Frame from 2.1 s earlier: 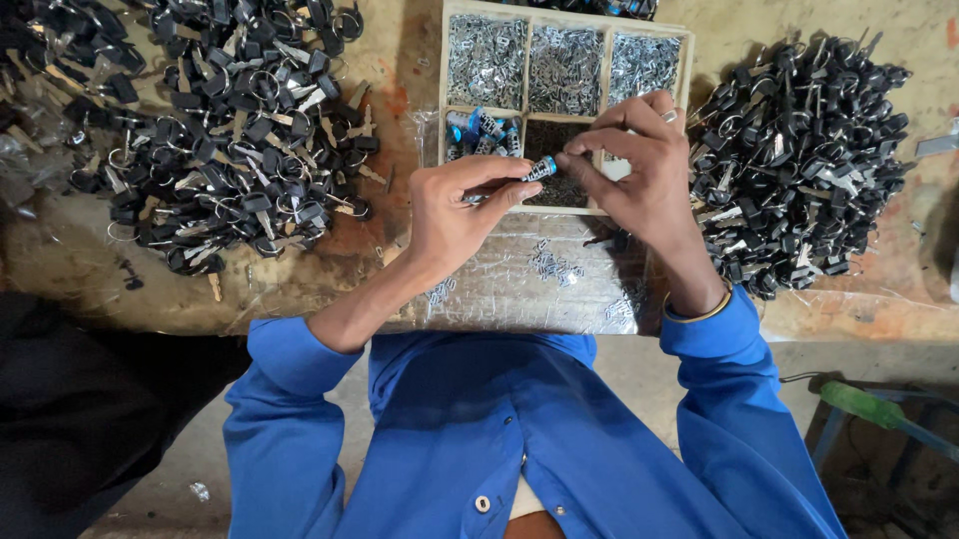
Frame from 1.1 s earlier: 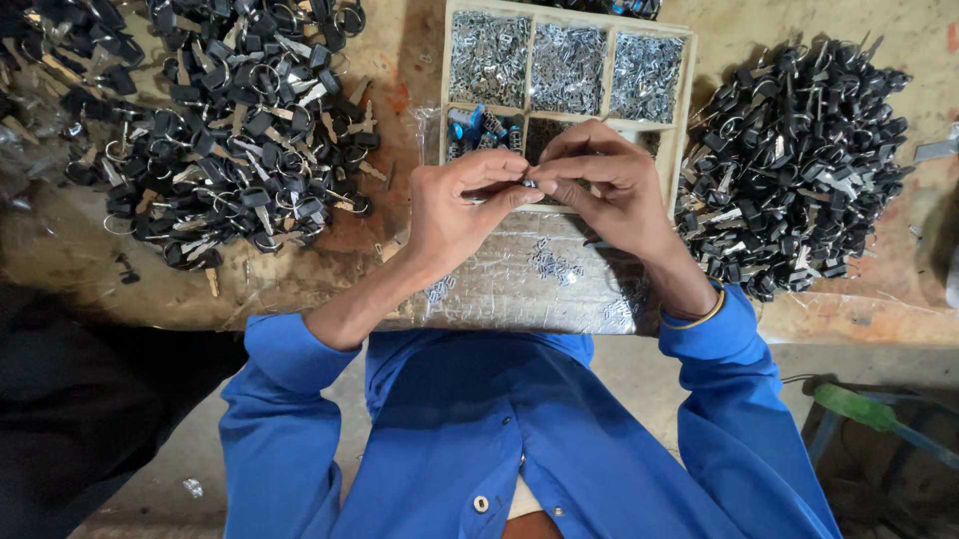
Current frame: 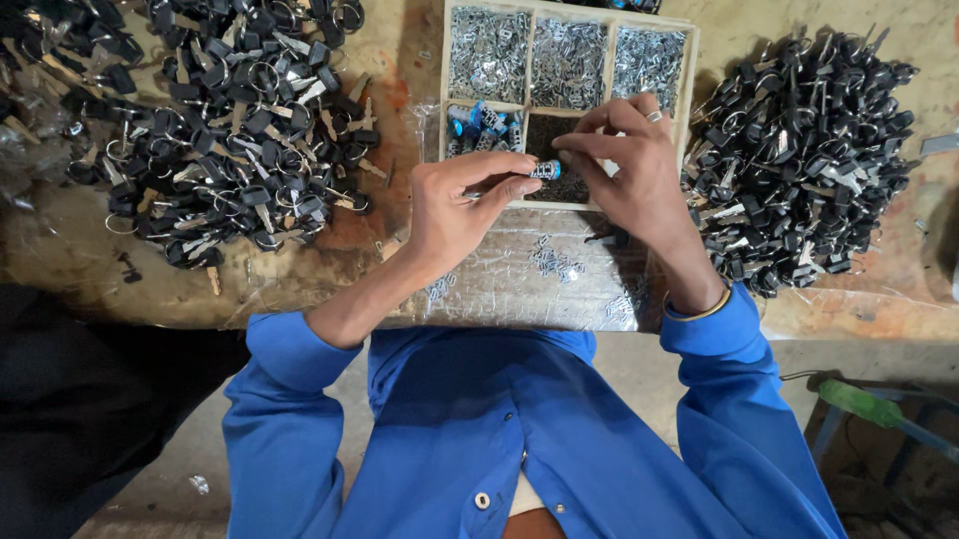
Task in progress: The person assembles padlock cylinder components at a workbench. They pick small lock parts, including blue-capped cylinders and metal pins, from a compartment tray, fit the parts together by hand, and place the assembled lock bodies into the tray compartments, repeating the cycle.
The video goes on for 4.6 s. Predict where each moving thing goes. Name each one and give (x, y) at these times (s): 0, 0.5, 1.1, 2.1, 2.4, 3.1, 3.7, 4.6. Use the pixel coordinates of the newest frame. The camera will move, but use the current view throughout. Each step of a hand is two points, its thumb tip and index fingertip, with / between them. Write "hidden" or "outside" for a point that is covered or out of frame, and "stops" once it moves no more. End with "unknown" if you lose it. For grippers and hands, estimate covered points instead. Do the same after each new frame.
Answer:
right hand: (563, 157)/(561, 140) (555, 173)/(551, 162) (555, 179)/(546, 165) (565, 154)/(567, 141) (558, 169)/(555, 154) (554, 178)/(549, 159) (559, 176)/(549, 164) (614, 182)/(548, 145)

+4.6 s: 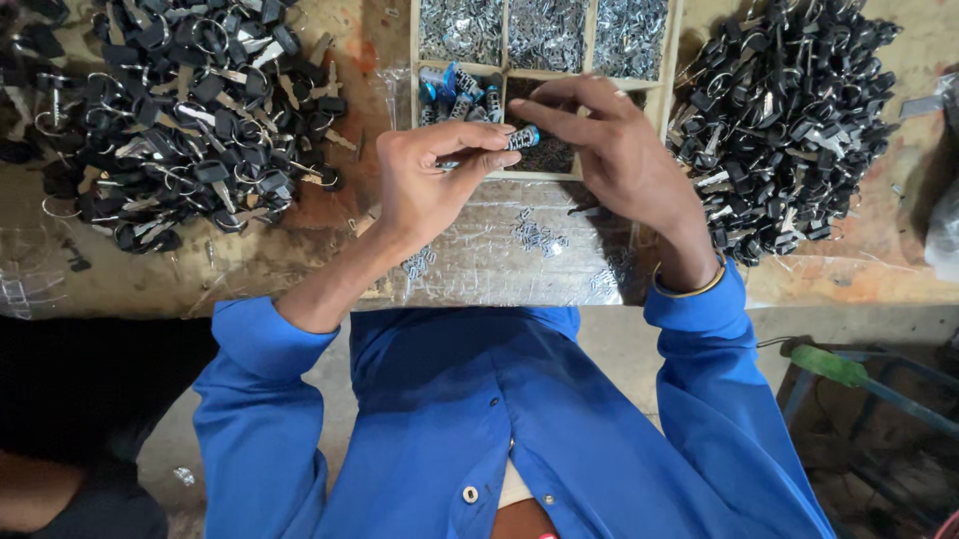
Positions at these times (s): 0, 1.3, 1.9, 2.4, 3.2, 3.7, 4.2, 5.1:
blue-capped lock cylinder: (521, 138) (385, 282) (435, 316) (450, 311) (417, 313) (452, 317) (478, 314) (490, 320)
left hand: (504, 150)/(501, 135) (380, 299)/(364, 291) (433, 326)/(421, 313) (449, 324)/(438, 313) (417, 325)/(405, 316) (449, 330)/(436, 319) (476, 327)/(466, 314) (486, 331)/(476, 320)
right hand: (596, 145)/(525, 104) (434, 298)/(434, 250) (476, 326)/(471, 305) (481, 328)/(475, 320) (438, 332)/(434, 291) (491, 338)/(487, 327) (495, 322)/(497, 297) (560, 335)/(574, 307)

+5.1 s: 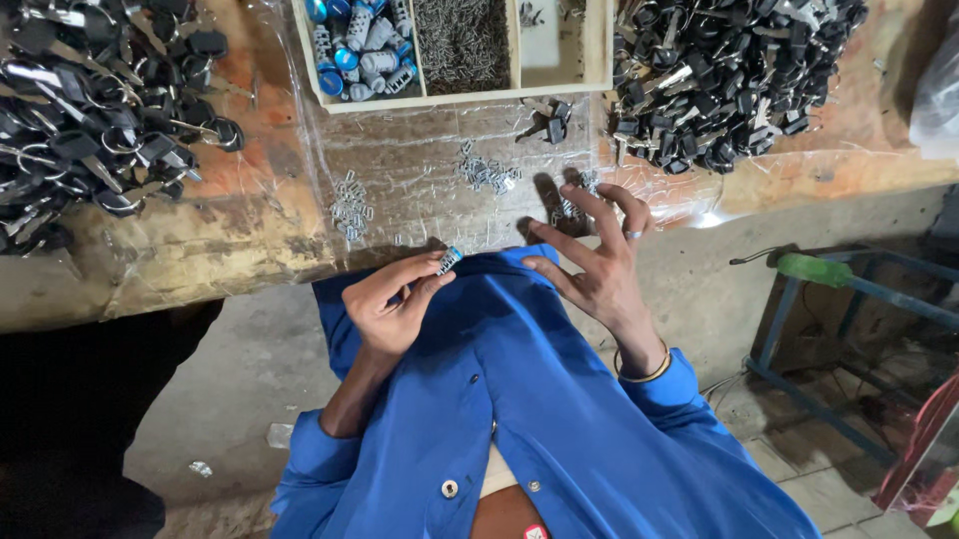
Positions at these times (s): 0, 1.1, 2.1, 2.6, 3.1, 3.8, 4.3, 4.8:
blue-capped lock cylinder: (448, 260) (447, 251) (434, 253) (433, 251) (433, 250) (394, 255) (399, 252) (342, 258)
left hand: (445, 274)/(432, 264) (440, 270)/(431, 255) (432, 270)/(417, 256) (433, 266)/(417, 255) (428, 266)/(419, 252) (398, 272)/(378, 262) (398, 270)/(383, 256) (345, 273)/(327, 266)
right hand: (527, 265)/(537, 232) (458, 261)/(459, 230) (491, 259)/(505, 217) (481, 281)/(476, 270) (445, 264)/(450, 247) (433, 265)/(427, 257) (411, 264)/(422, 231) (385, 278)/(372, 238)

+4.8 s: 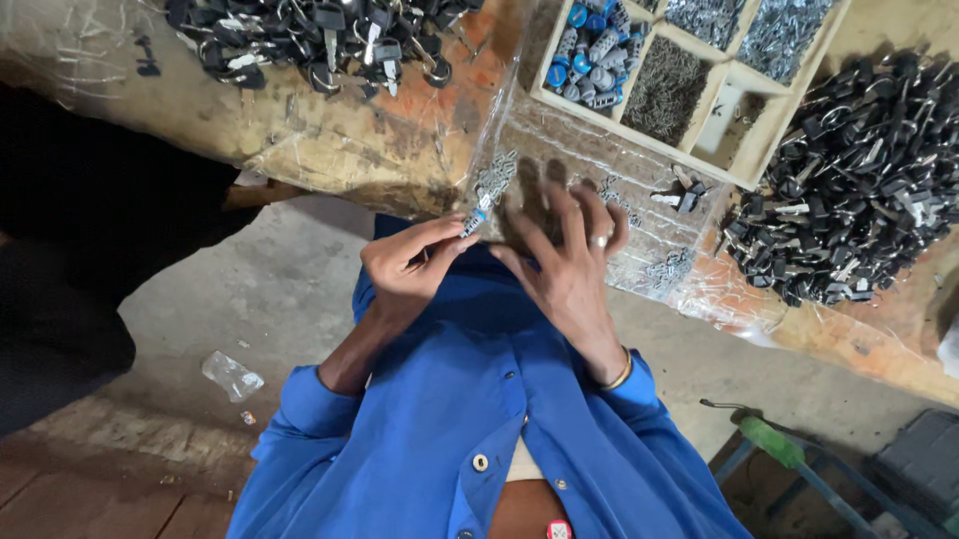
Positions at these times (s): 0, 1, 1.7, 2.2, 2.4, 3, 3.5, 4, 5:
blue-capped lock cylinder: (472, 222) (532, 242) (559, 264) (563, 256) (561, 261) hidden hidden hidden hidden
black-headed keys on a ring: (682, 195) (682, 195) (676, 208) (580, 258) (572, 264) hidden hidden hidden hidden
left hand: (465, 235)/(457, 222) (516, 257)/(519, 246) (553, 267)/(560, 257) (551, 253)/(559, 239) (553, 259)/(562, 249) (563, 290)/(562, 268) (558, 230)/(570, 212) (604, 90)/(607, 42) (652, 79)/(669, 49)
right hand: (501, 255)/(516, 217) (530, 262)/(548, 248) (680, 218)/(702, 202) (586, 269)/(593, 253) (571, 270)/(578, 256) outside (738, 234)/(767, 221) (840, 238)/(841, 242) (688, 175)/(689, 151)

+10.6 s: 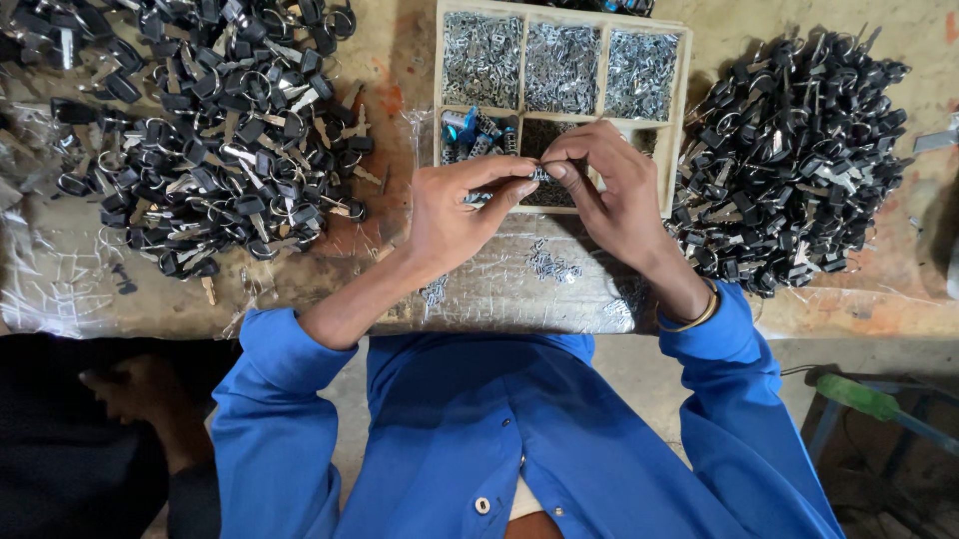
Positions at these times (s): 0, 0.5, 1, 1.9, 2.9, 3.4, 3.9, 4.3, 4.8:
right hand: (548, 167)/(552, 158) (553, 172)/(556, 160) (554, 188)/(551, 169) (554, 178)/(555, 164) (551, 183)/(545, 164) (557, 178)/(548, 164) (563, 169)/(559, 156) (569, 156)/(578, 148) (557, 184)/(547, 162)

